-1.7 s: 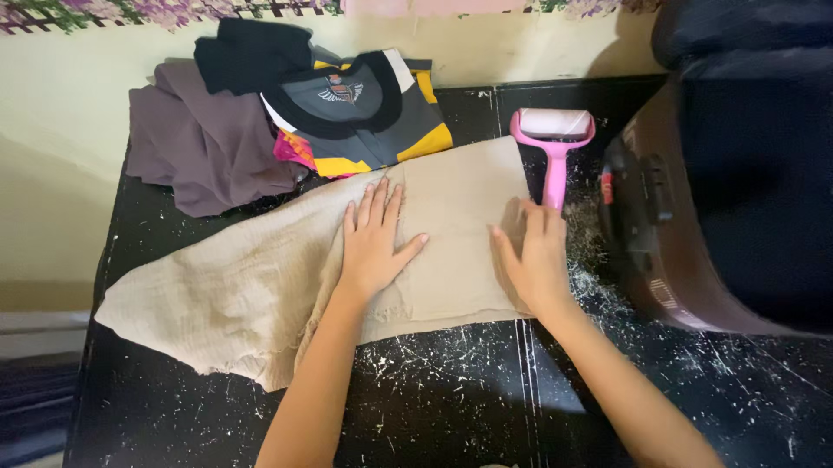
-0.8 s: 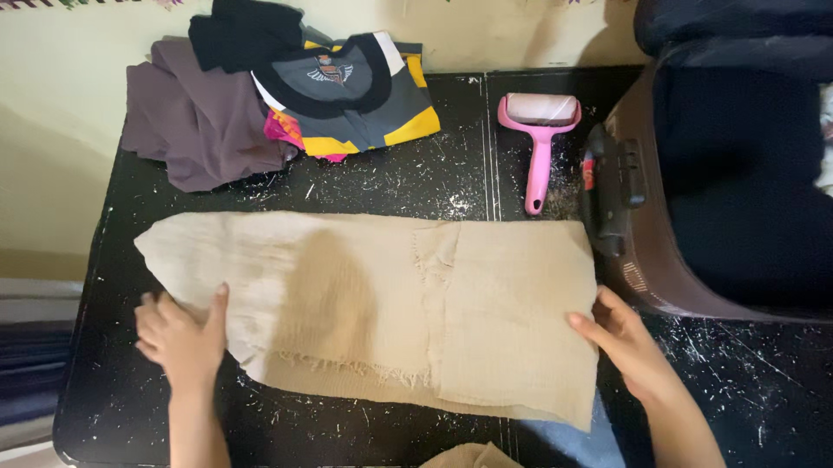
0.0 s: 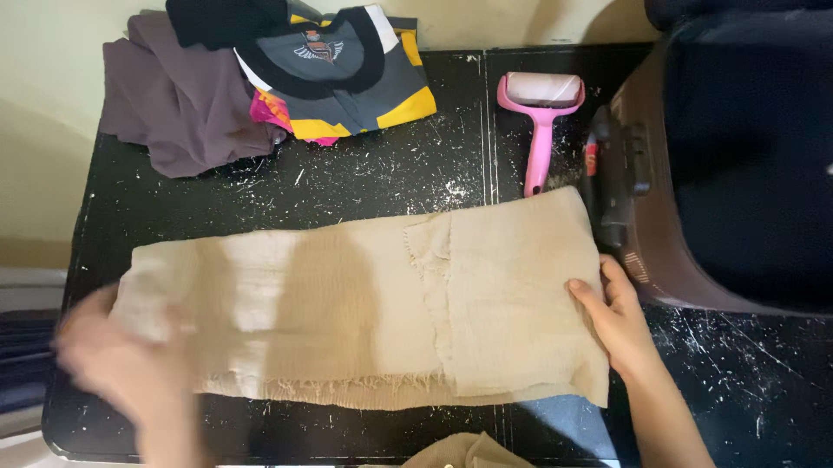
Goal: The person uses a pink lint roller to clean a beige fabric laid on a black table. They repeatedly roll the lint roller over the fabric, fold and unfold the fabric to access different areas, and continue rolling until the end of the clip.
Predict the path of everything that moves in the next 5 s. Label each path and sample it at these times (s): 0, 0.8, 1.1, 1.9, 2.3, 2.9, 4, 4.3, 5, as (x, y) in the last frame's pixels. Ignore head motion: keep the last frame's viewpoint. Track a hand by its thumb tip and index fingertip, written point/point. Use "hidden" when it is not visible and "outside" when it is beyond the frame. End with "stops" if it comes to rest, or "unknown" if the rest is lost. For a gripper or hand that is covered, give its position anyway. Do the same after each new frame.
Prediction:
beige fringed fabric: (371, 309) (370, 307) (350, 311) (348, 309) (349, 303) (360, 300) (353, 288) stops
pink lint roller: (541, 114) (541, 114) (541, 114) (541, 114) (541, 114) (541, 114) (541, 114) (541, 114) (509, 167)
left hand: (162, 300)/(113, 296) (484, 300)/(491, 267) (353, 272)/(389, 264) (419, 281)/(405, 235) (437, 279)/(436, 238) (238, 256)/(178, 251) (428, 258)/(423, 213) (429, 254)/(421, 208) (419, 241)/(402, 200)
right hand: (571, 283)/(574, 265) (519, 324)/(527, 282) (426, 359)/(410, 323) (449, 294)/(465, 244) (443, 276)/(445, 232) (451, 265)/(454, 217) (465, 339)/(470, 281) (487, 253)/(505, 212) (534, 236)/(549, 178)

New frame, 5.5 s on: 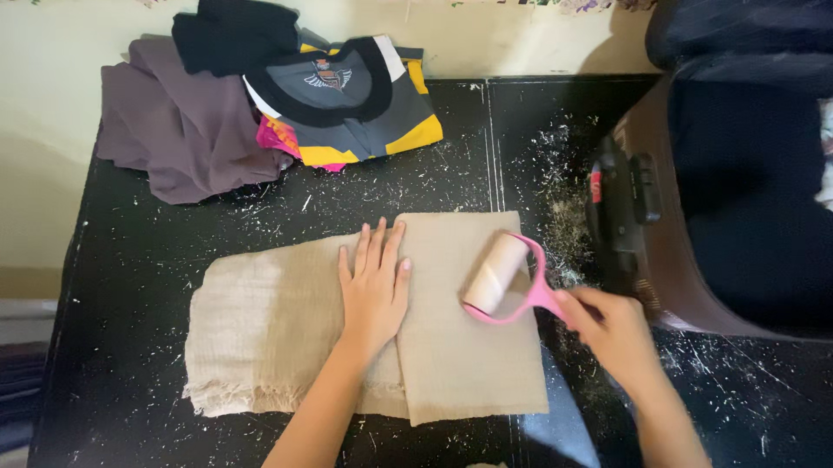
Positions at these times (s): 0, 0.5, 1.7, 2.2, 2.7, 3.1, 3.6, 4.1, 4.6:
pink lint roller: (523, 289) (446, 240) (489, 243) (456, 256) (527, 304) (481, 220) (490, 312) (442, 255) (430, 277)
left hand: (405, 264)/(398, 225) (400, 266)/(391, 226) (381, 253)/(379, 216) (391, 263)/(386, 220) (394, 264)/(388, 221) (392, 265)/(387, 222) (392, 263)/(386, 219) (383, 261)/(382, 220) (372, 254)/(378, 222)
right hand: (567, 300)/(564, 304) (465, 240)/(484, 242) (492, 242)/(537, 253) (472, 254)/(500, 268) (547, 335)/(555, 300) (484, 246)/(492, 225) (501, 354)/(498, 309) (457, 289)/(451, 244) (455, 309)/(443, 277)

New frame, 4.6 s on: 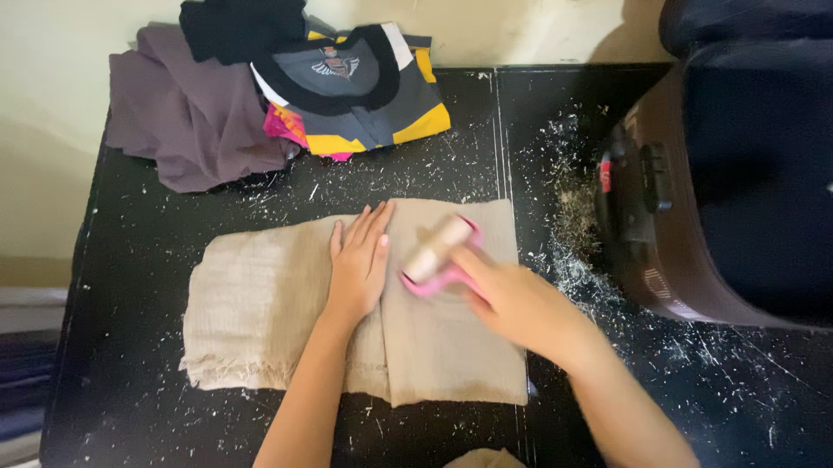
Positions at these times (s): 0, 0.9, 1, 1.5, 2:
pink lint roller: (445, 261) (490, 301) (446, 309) (532, 322) (410, 357)
right hand: (468, 296)/(456, 264) (526, 320)/(491, 297) (483, 329)/(445, 303) (544, 318)/(561, 333) (416, 355)/(430, 360)

